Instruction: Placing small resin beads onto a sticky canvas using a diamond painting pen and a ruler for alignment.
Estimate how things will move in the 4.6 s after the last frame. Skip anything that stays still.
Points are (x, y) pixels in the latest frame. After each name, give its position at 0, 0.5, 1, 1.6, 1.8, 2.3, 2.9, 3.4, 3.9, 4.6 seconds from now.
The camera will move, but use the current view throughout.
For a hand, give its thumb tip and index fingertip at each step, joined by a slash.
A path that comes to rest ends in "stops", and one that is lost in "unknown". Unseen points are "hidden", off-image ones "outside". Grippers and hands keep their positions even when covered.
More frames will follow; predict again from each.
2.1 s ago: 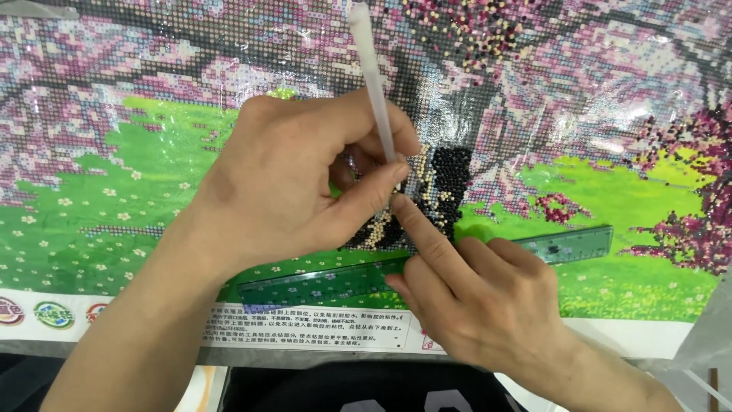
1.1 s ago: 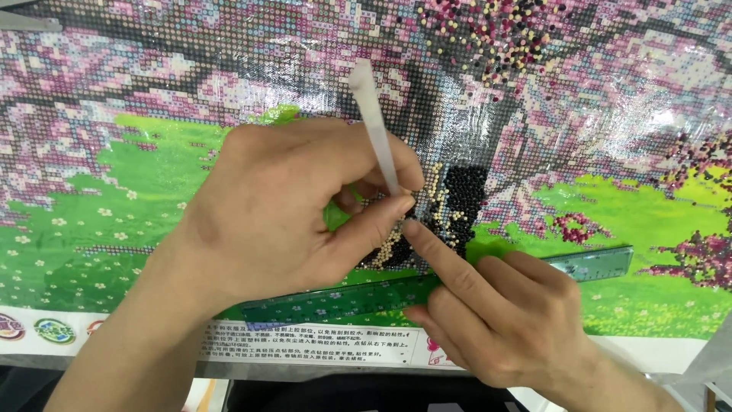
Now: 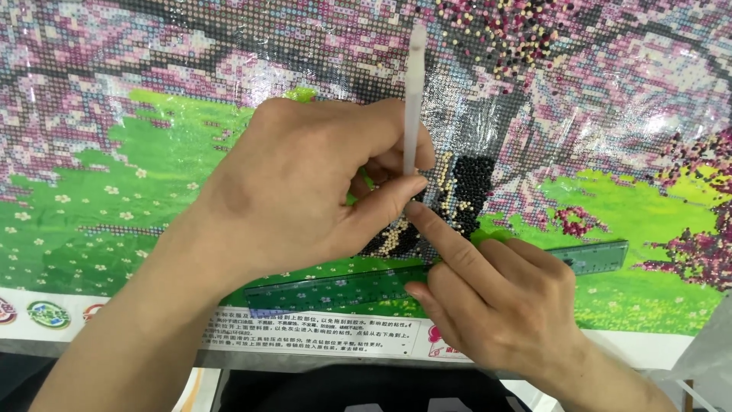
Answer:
white translucent diamond painting pen: (412, 112) (414, 114) (409, 107) (422, 126) (420, 123) (413, 113) (421, 114) (404, 114) (258, 46) (61, 91)
transparent blue plastic ruler: (435, 282) (435, 282) (435, 282) (435, 282) (435, 282) (435, 282) (435, 282) (435, 282) (435, 282) (447, 290)
left hand: (413, 177)/(414, 166) (419, 176)/(419, 166) (424, 177)/(419, 166) (427, 187)/(422, 179) (429, 187)/(423, 177) (423, 186)/(420, 174) (429, 185)/(424, 178) (432, 186)/(430, 172) (270, 146)/(231, 109) (314, 298)/(321, 274)
right hand: (406, 284)/(455, 294) (401, 286)/(456, 299) (414, 285)/(457, 294) (433, 291)/(471, 287) (431, 288)/(468, 277) (413, 273)/(468, 287) (431, 283)/(481, 293) (431, 283)/(482, 294) (661, 274)/(621, 249) outside/(531, 402)

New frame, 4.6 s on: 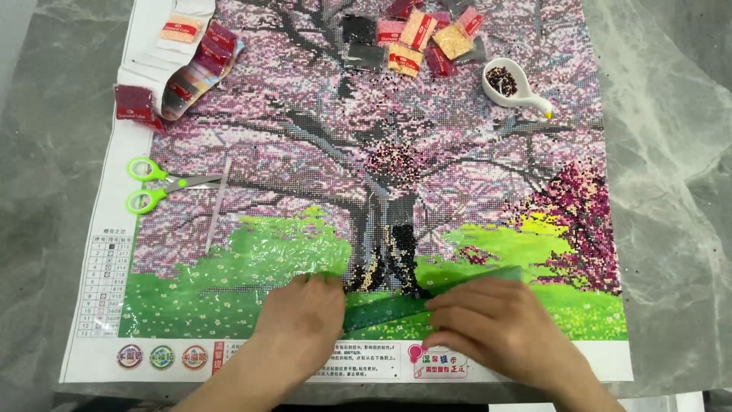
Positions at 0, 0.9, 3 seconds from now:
transparent blue plastic ruler: (403, 306) (393, 237) (392, 247)
left hand: (319, 323)/(324, 310) (363, 266)/(364, 269) unknown
right hand: (423, 342)/(434, 324) (404, 267)/(419, 265) (458, 241)/(474, 228)

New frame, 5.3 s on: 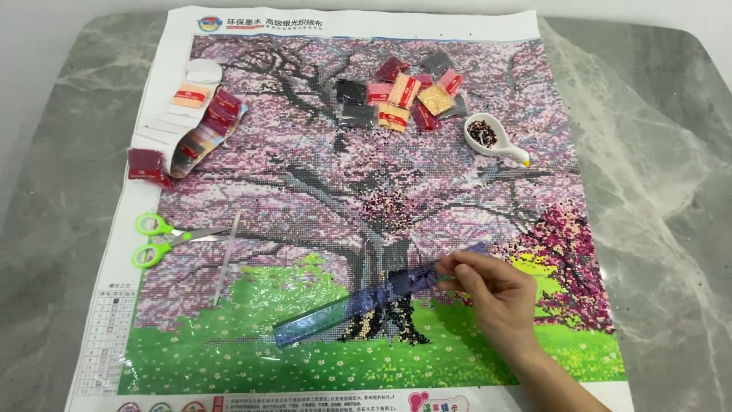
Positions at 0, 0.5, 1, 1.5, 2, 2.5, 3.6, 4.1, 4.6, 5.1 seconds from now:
white translucent diamond painting pen: (226, 259) (238, 247) (390, 307) (401, 285) (403, 289) (389, 285) (291, 234) (283, 220) (286, 227) (255, 224)
right hand: (458, 272)/(452, 257) (457, 277)/(455, 260) (467, 315)/(455, 300) (468, 329)/(459, 321) (471, 320)/(471, 309) (472, 306)/(465, 298) (426, 263)/(425, 260) (369, 256)/(367, 225) (347, 241)/(348, 221) (374, 236)/(381, 228)

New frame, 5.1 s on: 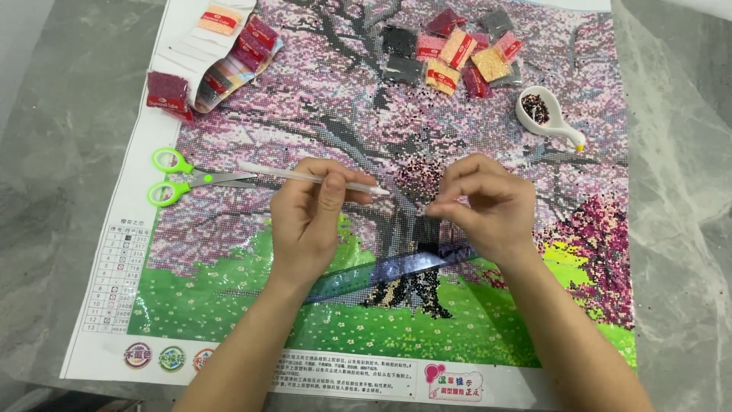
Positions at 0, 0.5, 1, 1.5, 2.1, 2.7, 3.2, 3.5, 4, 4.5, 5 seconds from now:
white translucent diamond painting pen: (315, 180) (409, 298) (413, 303) (438, 286) (432, 283) (440, 273) (486, 281) (452, 263) (460, 271) (473, 280) (461, 275)
left hand: (336, 177)/(357, 185) (451, 318)/(462, 314) (454, 321)/(465, 321) (474, 314)/(481, 318) (465, 305)/(479, 308) (473, 299)/(479, 306) (490, 316)/(475, 321) (476, 294)/(474, 308) (483, 307)/(483, 310) (486, 313)/(482, 320) (483, 302)/(473, 325)
right hand: (431, 210)/(440, 202) (515, 343)/(512, 321) (508, 348)/(503, 325) (498, 366)/(493, 336) (501, 366)/(500, 338) (490, 357)/(488, 332) (475, 325)/(467, 320) (473, 355)/(473, 327) (476, 356)/(477, 326) (471, 351)/(462, 323) (486, 358)/(487, 324)

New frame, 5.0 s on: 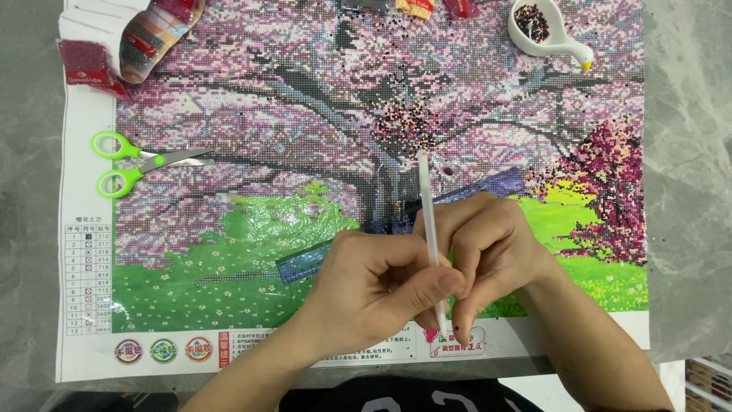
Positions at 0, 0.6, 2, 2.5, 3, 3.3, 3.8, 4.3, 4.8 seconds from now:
white translucent diamond painting pen: (432, 246) (414, 242) (407, 214) (444, 184) (362, 174) (310, 174) (375, 159) (369, 161) (356, 154)
transparent blue plastic ruler: (403, 224) (403, 224) (403, 224) (403, 224) (403, 224) (403, 224) (409, 259) stops
left hand: (457, 277)/(449, 300) (452, 284)/(455, 280) (438, 244)/(441, 251) (475, 209)/(462, 194) (399, 195)/(390, 182) (349, 188)/(339, 182) (407, 180)/(392, 168) (404, 175)/(386, 165) (392, 169)/(376, 160)

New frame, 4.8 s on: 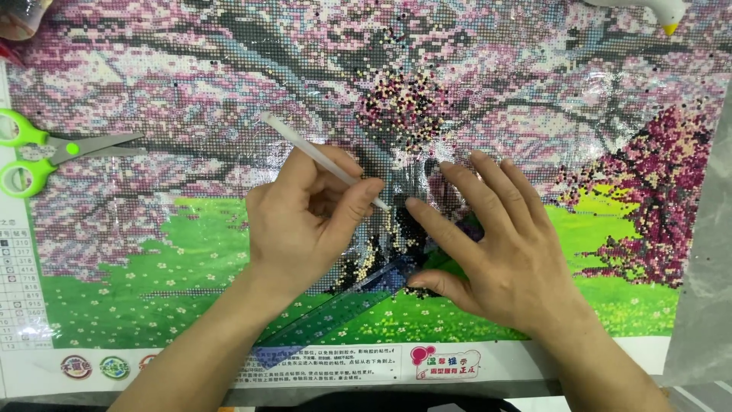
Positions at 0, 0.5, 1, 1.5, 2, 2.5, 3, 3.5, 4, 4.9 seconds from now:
white translucent diamond painting pen: (325, 161) (311, 164) (354, 195) (360, 200) (357, 198) (359, 195) (346, 180) (308, 156) (304, 163) (302, 167)
left hand: (375, 184)/(355, 168) (359, 190)/(341, 177) (384, 224)/(368, 206) (386, 225)/(371, 211) (383, 221)/(368, 209) (382, 223)/(369, 208) (376, 212)/(361, 199) (346, 181)/(340, 174) (340, 186)/(338, 181) (337, 189)/(335, 184)
right hand: (402, 285)/(408, 206) (381, 311)/(369, 229) (385, 309)/(397, 235) (378, 310)/(387, 238) (379, 312)/(388, 240) (377, 307)/(387, 241) (377, 306)/(383, 242) (421, 261)/(438, 224) (416, 225)/(430, 166) (367, 207)/(372, 140)

